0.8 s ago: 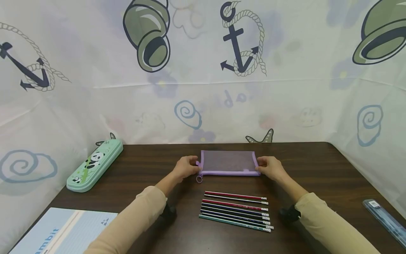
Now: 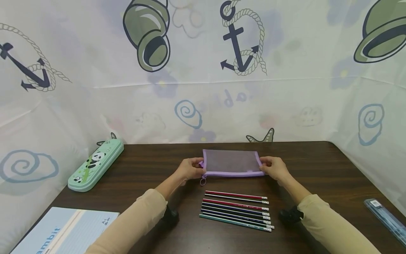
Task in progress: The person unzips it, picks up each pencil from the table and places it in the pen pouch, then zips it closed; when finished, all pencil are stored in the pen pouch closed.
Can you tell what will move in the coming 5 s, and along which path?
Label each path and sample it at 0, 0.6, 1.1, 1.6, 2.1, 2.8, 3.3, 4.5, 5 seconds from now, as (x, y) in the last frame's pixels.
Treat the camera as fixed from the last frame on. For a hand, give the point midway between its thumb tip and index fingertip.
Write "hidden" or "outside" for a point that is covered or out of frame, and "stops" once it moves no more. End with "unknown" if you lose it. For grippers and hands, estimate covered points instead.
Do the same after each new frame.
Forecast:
purple mesh pen pouch: (233, 163) (233, 160) (239, 156) (242, 157) (239, 159) (227, 161) (226, 161) (234, 159) (229, 157)
left hand: (200, 166) (201, 163) (209, 161) (212, 162) (211, 164) (194, 166) (192, 166) (195, 166) (216, 169)
right hand: (255, 164) (255, 157) (220, 174) (216, 180) (226, 175) (258, 166) (259, 163) (254, 162) (250, 163)

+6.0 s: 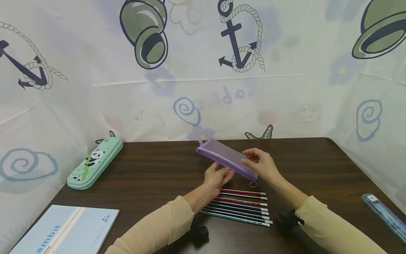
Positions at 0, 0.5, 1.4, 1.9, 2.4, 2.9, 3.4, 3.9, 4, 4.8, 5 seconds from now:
purple mesh pen pouch: (228, 159) (230, 155) (241, 161) (245, 160) (247, 161) (247, 161) (247, 160) (245, 161) (244, 162) stops
red striped pencil: (235, 191) (235, 191) (235, 191) (235, 191) (234, 192) (222, 187) (215, 178) (229, 165) (232, 163) (240, 162) (240, 162)
left hand: (223, 164) (229, 164) (226, 169) (226, 179) (224, 189) (213, 187) (208, 180) (225, 163) (227, 161) (232, 158) (233, 159)
right hand: (238, 157) (228, 161) (242, 149) (244, 151) (247, 152) (246, 152) (246, 151) (243, 153) (242, 153) (237, 155) (236, 155)

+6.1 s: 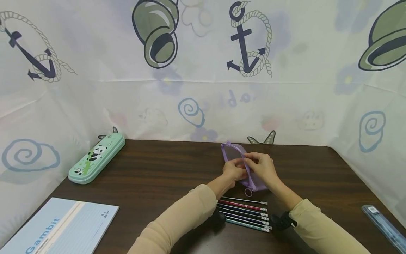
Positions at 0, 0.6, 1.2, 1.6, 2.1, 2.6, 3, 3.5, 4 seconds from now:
black striped pencil: (236, 200) (236, 200) (236, 200) (236, 199) (232, 197) (225, 192) (222, 171) (237, 167) (243, 167)
left hand: (241, 165) (237, 168) (226, 193) (225, 197) (221, 196) (213, 192) (216, 175) (232, 165) (236, 165)

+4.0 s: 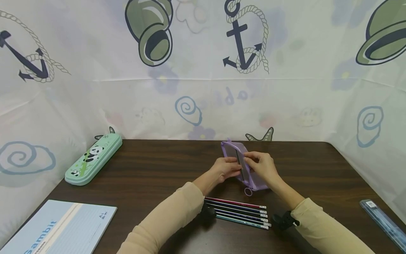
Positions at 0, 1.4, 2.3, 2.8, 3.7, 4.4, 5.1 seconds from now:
red striped pencil: (234, 202) (234, 202) (234, 202) (234, 203) (234, 203) (225, 193) (233, 166)
left hand: (234, 162) (239, 178) (224, 200) (224, 200) (223, 201) (214, 193) (228, 164)

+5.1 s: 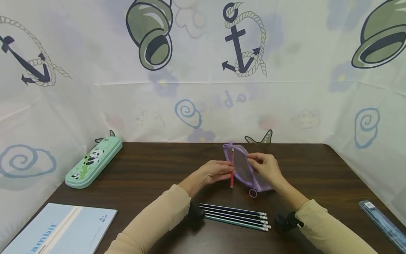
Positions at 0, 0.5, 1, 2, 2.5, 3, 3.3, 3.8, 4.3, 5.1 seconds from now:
red striped pencil: (232, 168) (242, 170) hidden hidden hidden hidden hidden hidden hidden hidden
dark blue pencil: (233, 209) (233, 209) (233, 209) (233, 209) (233, 209) (233, 209) (232, 211) (232, 210) (231, 209) (228, 195)
left hand: (227, 166) (234, 163) (238, 165) (240, 166) (238, 187) (227, 204) (225, 207) (223, 207) (222, 208) (219, 195)

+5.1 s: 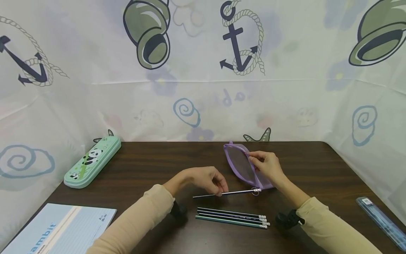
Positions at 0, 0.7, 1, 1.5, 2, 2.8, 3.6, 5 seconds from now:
dark blue pencil: (226, 193) (233, 167) (240, 168) (245, 171) (244, 170) (244, 166) (247, 164) (248, 163)
black pencil: (232, 212) (232, 212) (232, 212) (232, 212) (232, 212) (232, 212) (232, 212) (219, 189)
left hand: (218, 193) (228, 165) (234, 164) (237, 165) (236, 166) (236, 167) (225, 201) (213, 190)

